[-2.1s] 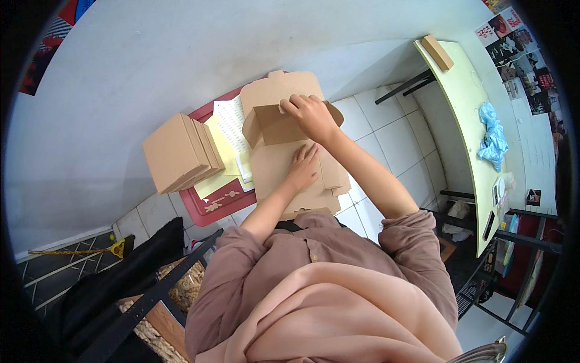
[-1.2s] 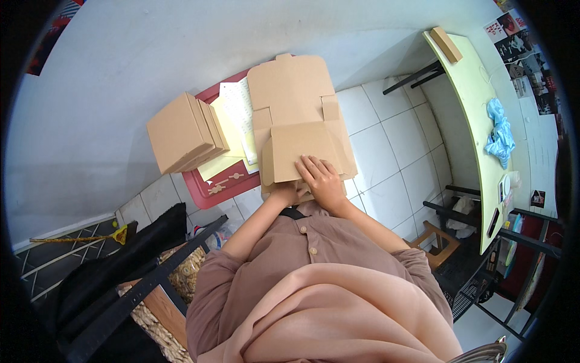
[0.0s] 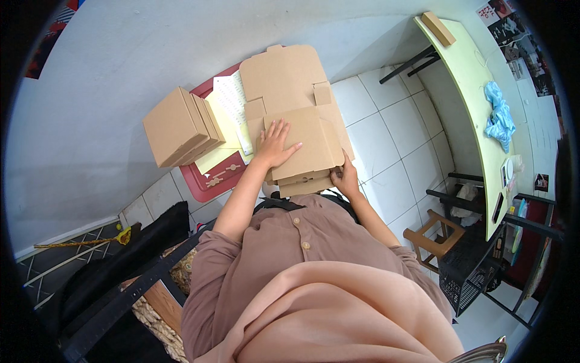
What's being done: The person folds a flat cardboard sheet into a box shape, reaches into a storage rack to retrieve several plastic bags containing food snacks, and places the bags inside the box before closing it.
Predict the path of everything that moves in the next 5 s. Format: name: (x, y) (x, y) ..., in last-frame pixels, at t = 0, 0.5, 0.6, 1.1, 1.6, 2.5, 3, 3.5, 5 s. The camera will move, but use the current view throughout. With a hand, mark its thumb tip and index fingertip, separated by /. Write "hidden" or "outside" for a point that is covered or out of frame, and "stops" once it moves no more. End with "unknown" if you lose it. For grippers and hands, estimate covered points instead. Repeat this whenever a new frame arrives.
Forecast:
brown folding cardboard mailer box: (299, 145) (293, 137) (293, 124) (288, 113) (288, 114) (291, 127) (291, 127) (294, 117) (295, 117)
right hand: (333, 171)/(340, 147) (328, 110)/(328, 99) (323, 88)/(324, 81) (302, 71)/(306, 65) (302, 72)/(306, 67) (329, 117)/(315, 111) (325, 116)/(311, 111) (328, 72)/(335, 63) (337, 173)/(342, 155)

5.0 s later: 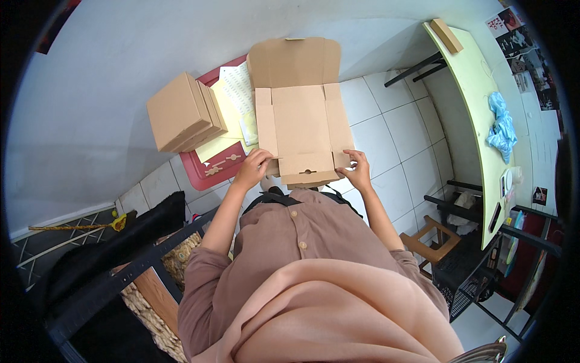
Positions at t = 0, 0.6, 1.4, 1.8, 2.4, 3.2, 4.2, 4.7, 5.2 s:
brown folding cardboard mailer box: (299, 111) (296, 110) (295, 113) (299, 133) (299, 144) (292, 134) (297, 109) (296, 115) (296, 114)
left hand: (269, 160)/(270, 157) (288, 154)/(276, 131) (293, 160)/(274, 122) (292, 150)/(282, 120) (245, 130)/(244, 112) (230, 101)/(239, 96) (256, 162)/(258, 155) (271, 166)/(267, 162) (270, 171)/(276, 161)
right hand: (338, 170)/(344, 152) (326, 122)/(333, 111) (319, 86)/(322, 84) (328, 113)/(324, 107) (334, 125)/(319, 120) (329, 124)/(318, 113) (334, 155)/(335, 151) (337, 163)/(333, 156) (321, 169)/(325, 164)

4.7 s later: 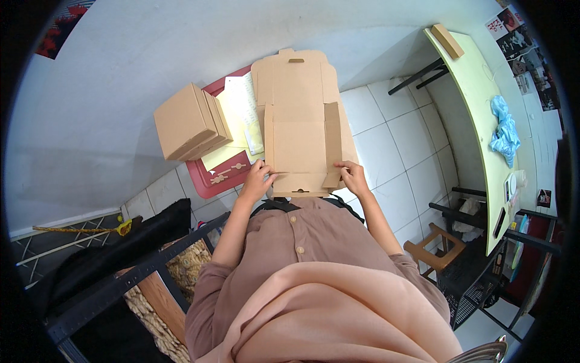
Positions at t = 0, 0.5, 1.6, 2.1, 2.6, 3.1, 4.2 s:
left hand: (275, 175)/(271, 172) (274, 181)/(280, 170) (283, 179)/(283, 165) (278, 181)/(279, 173) (284, 177)/(280, 161) (285, 175)/(275, 155) (293, 176)/(297, 169)
right hand: (341, 172)/(336, 165) (325, 178)/(328, 174) (328, 194)/(326, 171) (325, 188)/(328, 172) (322, 172)/(325, 166) (321, 166)/(324, 149) (313, 174)/(309, 168)

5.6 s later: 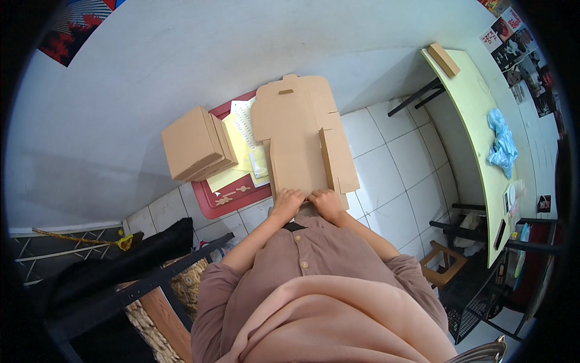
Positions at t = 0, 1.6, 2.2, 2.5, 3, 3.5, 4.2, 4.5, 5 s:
brown folding cardboard mailer box: (293, 145) (298, 146) (299, 152) (301, 153) (302, 155) (301, 157) (301, 156) (301, 156) (303, 164)
left hand: (298, 202)/(300, 200) (272, 154)/(270, 150) (280, 161)/(278, 164) (282, 161)/(280, 160) (284, 164)/(280, 152) (283, 159)/(278, 153) (283, 158)/(273, 152) (284, 158)/(276, 152) (285, 158)/(279, 157)
right hand: (315, 203)/(313, 201) (326, 144)/(330, 137) (330, 152)/(332, 151) (331, 155)/(334, 154) (333, 154)/(335, 153) (323, 156)/(323, 154) (318, 153)/(316, 152) (318, 153)/(316, 152) (320, 154)/(328, 151)

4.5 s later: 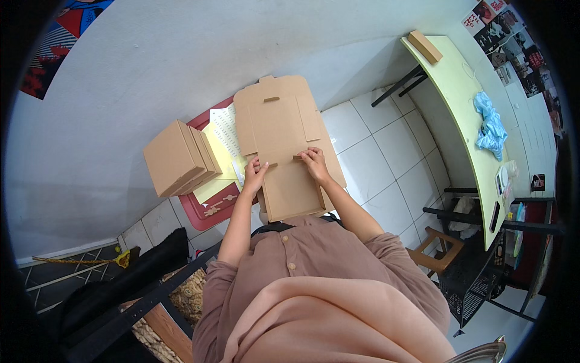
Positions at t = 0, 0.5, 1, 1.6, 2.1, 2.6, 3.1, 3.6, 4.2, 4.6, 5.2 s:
brown folding cardboard mailer box: (285, 159) (287, 167) (286, 173) (287, 171) (291, 181) (290, 177) (292, 178) (289, 178) (287, 174) (287, 174) (278, 148)
left hand: (268, 163)/(259, 157) (268, 162)/(262, 162) (259, 166)/(256, 165) (257, 170)/(251, 164) (262, 177)/(256, 167) (263, 178)/(257, 167) (266, 182)/(259, 166) (262, 175)/(257, 156) (266, 197)/(257, 170) (264, 197)/(258, 171) (267, 184)/(248, 165)
right hand: (301, 154)/(299, 153) (303, 155)/(311, 151) (302, 158)/(307, 155) (302, 157)/(311, 156) (307, 157)/(318, 151) (317, 162)/(322, 164) (319, 170)/(317, 156) (316, 171)/(312, 145) (318, 183)/(311, 158) (317, 192)/(315, 163) (293, 123)/(298, 113)

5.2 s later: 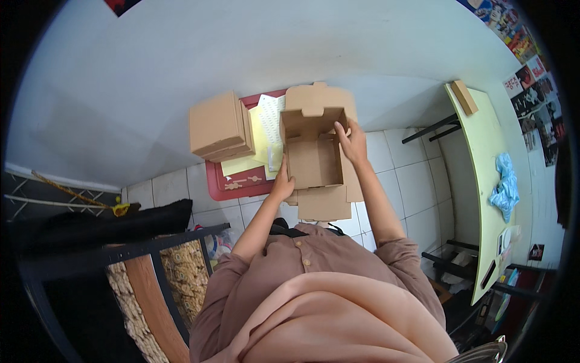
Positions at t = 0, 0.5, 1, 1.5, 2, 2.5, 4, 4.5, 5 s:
brown folding cardboard mailer box: (314, 148) (316, 132) (309, 135) stops
clear bag of pale snacks: hidden hidden (119, 282) (119, 282) (123, 283) (134, 276) (238, 172) (238, 177) (235, 173)
clear bag of pale snacks: hidden hidden (113, 261) (113, 261) (119, 256) (105, 254) (334, 153) (271, 147) (285, 143)
clear bag of pale snacks: hidden hidden hidden hidden (129, 262) (113, 261) (331, 162) (268, 162) (261, 161)
left hand: (293, 177)/(281, 155) (240, 237)/(226, 234) (141, 300)/(133, 306) (134, 278)/(108, 278) (142, 274)/(121, 273) (140, 274)/(128, 272) (246, 191)/(244, 176) (246, 202)/(240, 176) (254, 184)/(236, 166)
right hand: (336, 127)/(342, 121) (342, 129)/(350, 118) (238, 238)/(227, 234) (105, 264)/(116, 236) (115, 257)/(121, 239) (107, 258)/(110, 241) (354, 164)/(347, 159) (281, 148)/(285, 142) (312, 148)/(297, 142)

